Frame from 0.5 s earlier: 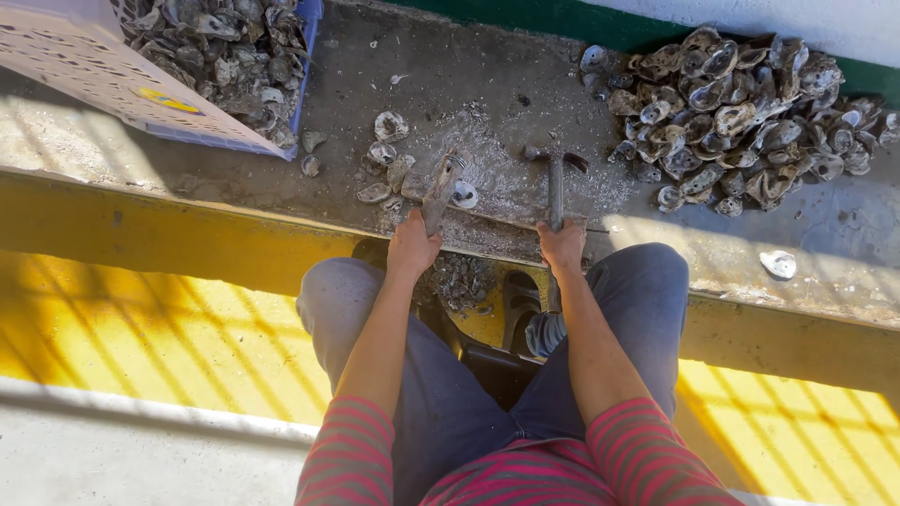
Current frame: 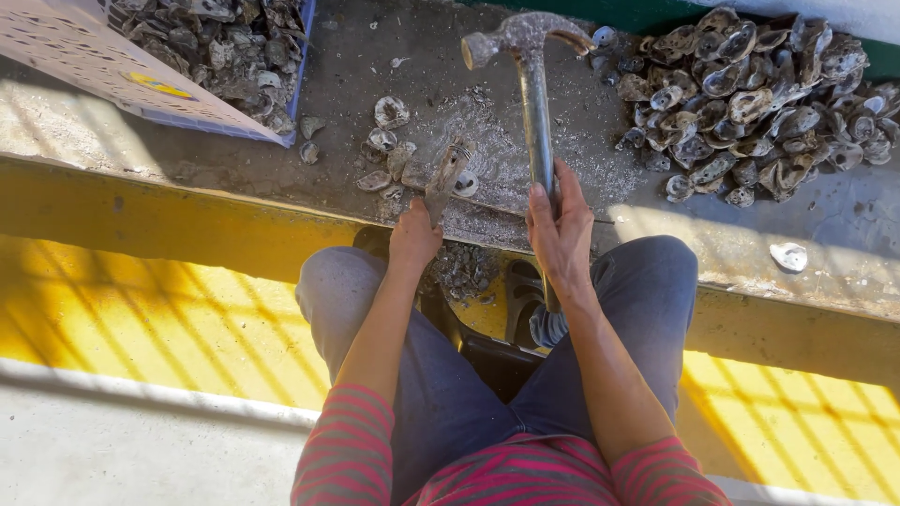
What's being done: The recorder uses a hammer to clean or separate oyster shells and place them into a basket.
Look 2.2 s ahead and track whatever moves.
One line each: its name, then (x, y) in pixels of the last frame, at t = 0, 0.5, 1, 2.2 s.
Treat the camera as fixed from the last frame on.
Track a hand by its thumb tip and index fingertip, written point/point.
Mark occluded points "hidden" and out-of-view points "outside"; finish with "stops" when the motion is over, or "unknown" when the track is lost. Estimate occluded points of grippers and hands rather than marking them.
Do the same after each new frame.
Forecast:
metal claw hammer: (537, 126) (492, 148) (526, 146) (547, 187)
right hand: (534, 184)/(540, 166) (508, 225)/(524, 176) (523, 223)/(547, 181) (532, 189)/(541, 194)

